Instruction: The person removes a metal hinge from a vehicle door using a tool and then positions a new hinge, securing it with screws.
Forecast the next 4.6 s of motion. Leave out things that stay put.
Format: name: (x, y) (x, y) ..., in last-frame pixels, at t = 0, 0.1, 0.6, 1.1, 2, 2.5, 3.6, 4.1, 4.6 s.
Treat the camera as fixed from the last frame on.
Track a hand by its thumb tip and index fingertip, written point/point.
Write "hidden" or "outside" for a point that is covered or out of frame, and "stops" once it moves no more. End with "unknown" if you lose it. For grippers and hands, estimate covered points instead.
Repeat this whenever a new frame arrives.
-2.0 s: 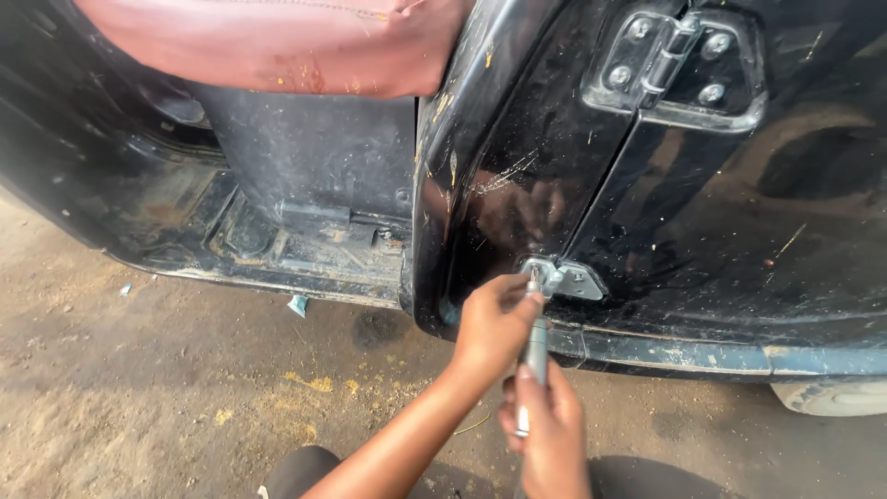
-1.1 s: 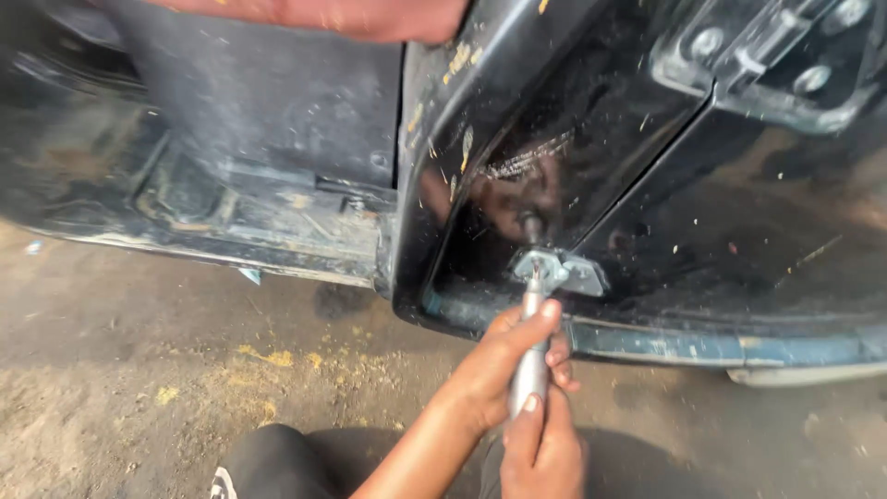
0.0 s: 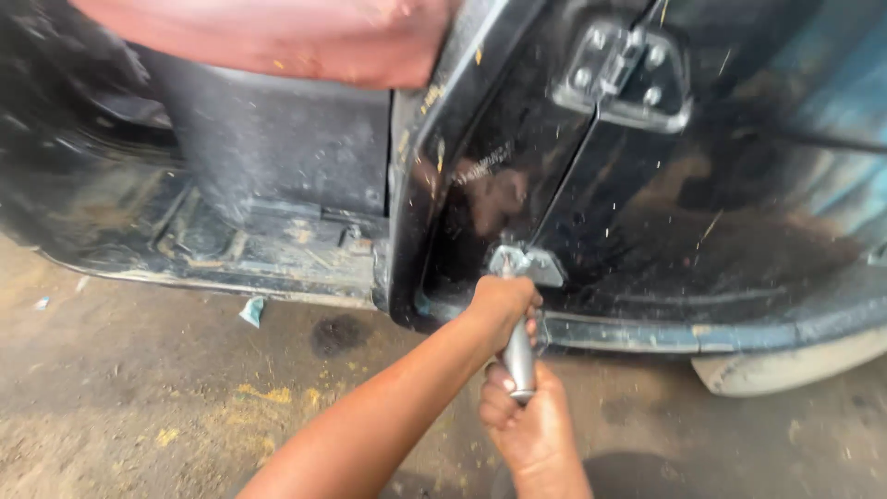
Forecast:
silver metal impact screwdriver: (516, 337) (511, 340) (503, 316) (502, 313) (529, 333) (486, 342) (496, 323) (486, 338) (515, 327)
left hand: (534, 295)/(530, 298) (537, 299)/(530, 303) (528, 265)/(517, 283) (501, 251)/(494, 279) (530, 271)/(520, 284) (515, 302)/(501, 311) (509, 278)/(489, 294) (506, 286)/(498, 299) (521, 271)/(516, 282)
right hand: (524, 350)/(504, 351) (523, 351)/(500, 355) (489, 353)/(520, 339) (505, 341)/(525, 338) (573, 353)/(547, 374) (482, 368)/(476, 367) (488, 345)/(506, 348) (507, 367)/(480, 369) (529, 381)/(513, 375)

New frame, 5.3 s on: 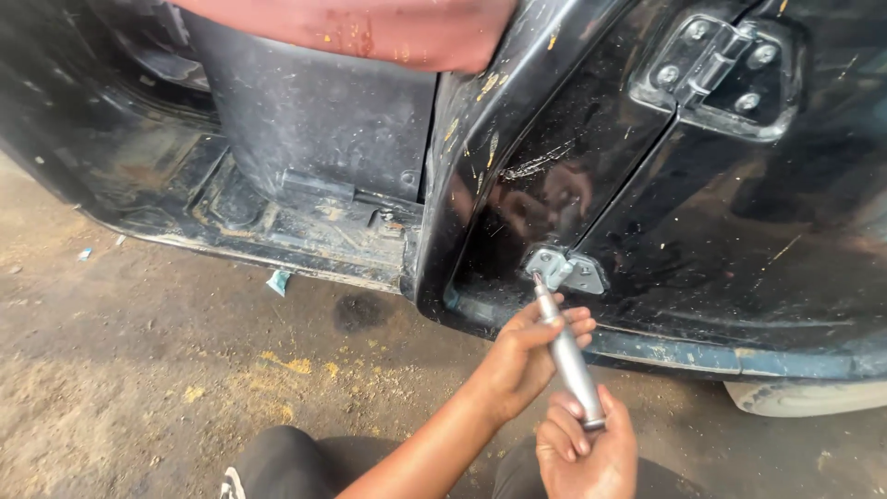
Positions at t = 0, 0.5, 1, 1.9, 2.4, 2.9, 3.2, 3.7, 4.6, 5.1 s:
silver metal impact screwdriver: (567, 352) (540, 362) (528, 358) (530, 354) (531, 353) (524, 357) (518, 365) (543, 353) (524, 349) (543, 346)
left hand: (556, 313)/(560, 302) (537, 331)/(561, 312) (526, 320)/(548, 308) (559, 308)/(561, 308) (547, 301)/(546, 312) (545, 307)/(537, 315) (542, 320)/(539, 326) (563, 301)/(548, 319) (541, 309)/(543, 315) (564, 291)/(544, 309)
right hand: (593, 388)/(568, 382) (538, 398)/(536, 396) (543, 390)/(524, 387) (521, 383)/(546, 332) (541, 371)/(538, 342) (541, 375)/(519, 356) (539, 382)/(510, 370) (533, 383)/(553, 344) (514, 369)/(533, 344) (527, 378)/(554, 344)

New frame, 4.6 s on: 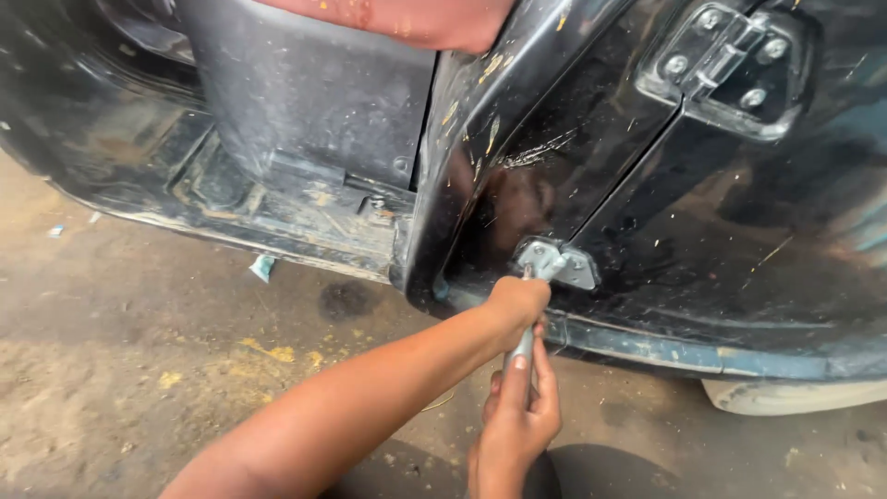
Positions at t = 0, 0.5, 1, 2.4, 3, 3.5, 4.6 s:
silver metal impact screwdriver: (523, 340) (543, 337) (540, 345) (538, 344) (549, 350) (544, 344) (455, 432)
left hand: (539, 298)/(541, 304) (564, 279)/(544, 298) (556, 295)/(533, 306) (563, 297)/(537, 306) (574, 297)/(549, 305) (570, 293)/(552, 295) (403, 379)/(403, 383)
right hand: (514, 361)/(533, 334) (527, 369)/(555, 334) (530, 378)/(547, 341) (525, 374)/(552, 341) (535, 367)/(558, 337) (525, 347)/(549, 322) (454, 451)/(472, 426)

